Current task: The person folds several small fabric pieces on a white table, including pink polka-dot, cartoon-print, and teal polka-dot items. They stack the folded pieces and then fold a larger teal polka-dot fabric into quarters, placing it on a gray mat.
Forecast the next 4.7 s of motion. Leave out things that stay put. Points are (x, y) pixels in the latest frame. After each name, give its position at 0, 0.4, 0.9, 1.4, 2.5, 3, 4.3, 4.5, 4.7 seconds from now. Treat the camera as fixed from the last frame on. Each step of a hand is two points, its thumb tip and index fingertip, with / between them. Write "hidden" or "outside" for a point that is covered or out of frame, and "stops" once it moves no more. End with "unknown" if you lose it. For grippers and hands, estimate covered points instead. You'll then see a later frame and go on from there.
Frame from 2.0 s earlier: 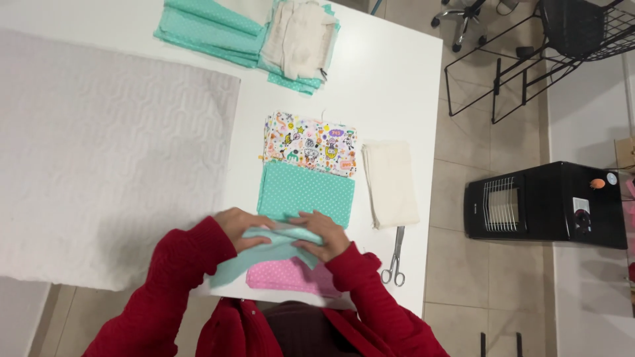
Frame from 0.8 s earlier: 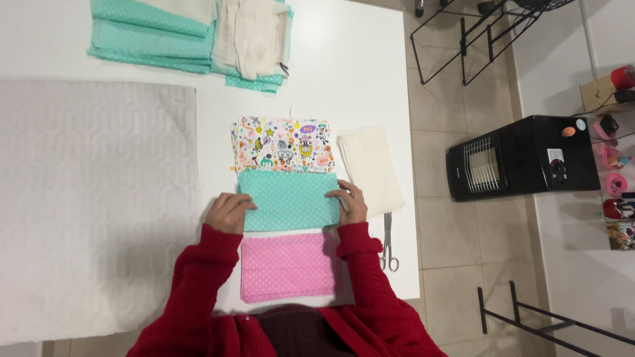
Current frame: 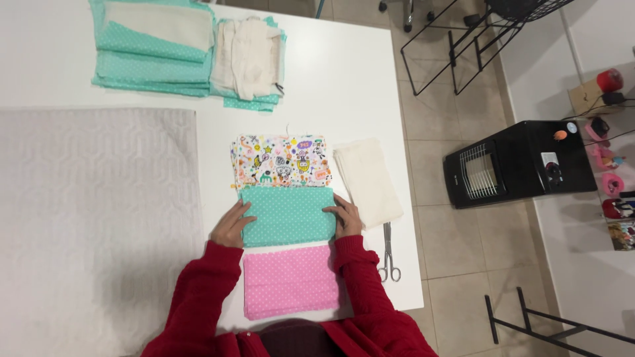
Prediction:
left hand: (246, 218)/(253, 218) (268, 228)/(276, 206) (279, 239)/(278, 212) (282, 238)/(280, 211) (290, 231)/(287, 206) stops
right hand: (333, 212)/(323, 209) (286, 223)/(287, 202) (290, 232)/(289, 208) (297, 225)/(299, 203) (300, 220)/(306, 198) stops

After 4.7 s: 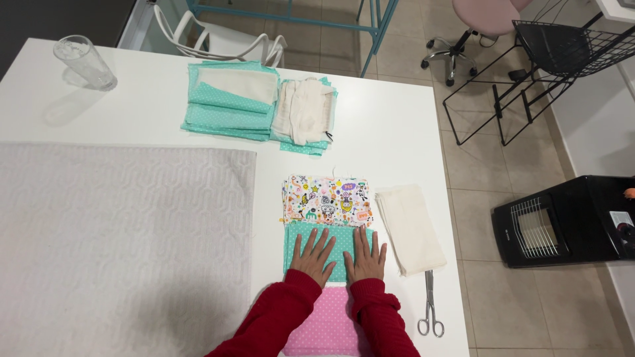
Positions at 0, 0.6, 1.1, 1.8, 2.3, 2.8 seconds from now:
stack of large teal polka-dot fabric: (231, 107) (231, 107) (228, 117) (204, 168) (182, 263) (186, 252)
tapered cream fabric piece: (241, 83) (241, 83) (241, 83) (221, 143) (189, 226) (191, 217)
left hand: (334, 261)/(332, 237) (288, 207)/(284, 191) (215, 124)/(224, 130) (200, 183)/(199, 178) (181, 283)/(176, 275) (204, 251)/(193, 256)
right hand: (345, 253)/(356, 231) (346, 254)/(356, 230) (372, 284)/(384, 263) (325, 266)/(326, 248) (197, 259)/(188, 238) (204, 235)/(183, 217)

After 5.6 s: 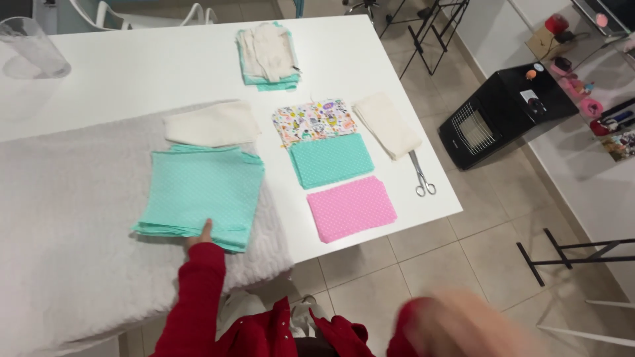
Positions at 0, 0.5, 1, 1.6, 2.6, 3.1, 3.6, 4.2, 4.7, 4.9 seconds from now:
stack of large teal polka-dot fabric: (203, 196) (143, 214) (56, 171) (113, 175) (83, 170) (84, 169) (86, 154) stops
large teal polka-dot fabric sheet: (203, 193) (198, 242) (156, 224) (175, 218) (176, 214) (180, 216) (177, 211) (172, 212) (177, 228) (176, 227)
left hand: (208, 218)/(201, 228) (159, 256)/(158, 235) (112, 242)/(122, 223) (123, 220)/(120, 211) (112, 197)/(99, 185) (112, 185)/(106, 178) (109, 180)/(99, 175) (115, 213)/(116, 207) (116, 233)/(123, 232) (115, 233)/(123, 232)
right hand: (450, 322)/(427, 328) (268, 208)/(235, 218) (199, 201)/(201, 191) (211, 195)/(218, 194) (216, 193)/(220, 190) (216, 157)/(219, 154) (211, 153)/(212, 146) (219, 197)/(218, 194) (228, 215)/(224, 213) (229, 214)/(225, 214)

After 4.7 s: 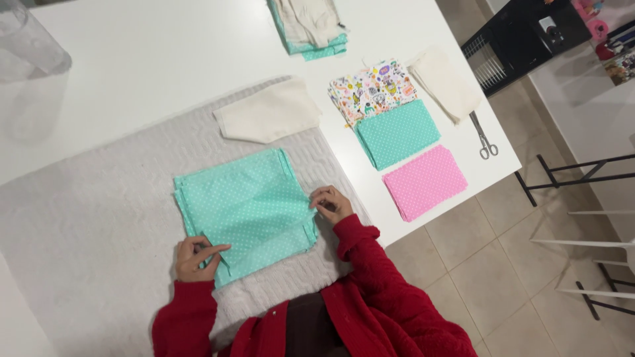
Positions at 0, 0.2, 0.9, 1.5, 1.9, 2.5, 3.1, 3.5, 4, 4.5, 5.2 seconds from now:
large teal polka-dot fabric sheet: (262, 226) (262, 226) (261, 217) stops
left hand: (217, 247)/(226, 245) (219, 248)/(230, 247) (216, 258)/(230, 255) (211, 254)/(224, 255) (211, 254)/(224, 255) (209, 254)/(222, 256) (191, 265)/(203, 263) (196, 264)/(207, 264) stops
right hand: (313, 205)/(310, 205) (314, 204)/(312, 205) (318, 194)/(316, 190) unknown

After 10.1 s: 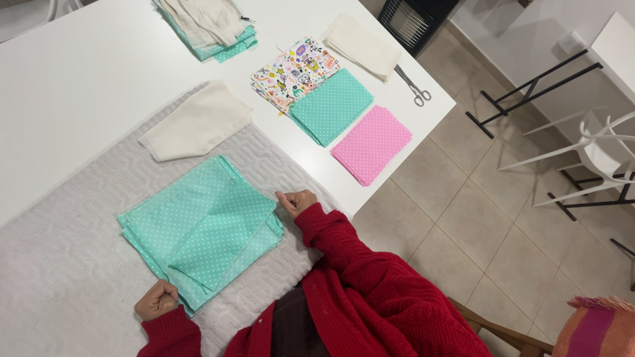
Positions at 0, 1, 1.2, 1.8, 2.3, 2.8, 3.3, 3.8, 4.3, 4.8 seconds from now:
large teal polka-dot fabric sheet: (216, 234) (216, 234) (216, 234) (216, 234) (216, 234) (216, 234) (219, 236) (226, 229) (216, 235) (231, 215)
left hand: (165, 305)/(178, 298) (164, 303)/(176, 298) (164, 304)/(176, 298) (165, 303)/(177, 298) (167, 303)/(178, 297) (167, 303)/(178, 297) (166, 299)/(178, 294) (203, 238)/(193, 225) (167, 245)/(155, 229) (146, 241)/(128, 247)
right hand: (277, 193)/(292, 210) (275, 193)/(291, 209) (275, 193)/(290, 210) (276, 192)/(291, 209) (277, 192)/(292, 209) (276, 191)/(291, 206) (255, 200)/(266, 212) (232, 195)/(237, 203) (230, 198)/(219, 189) (252, 170)/(258, 151)

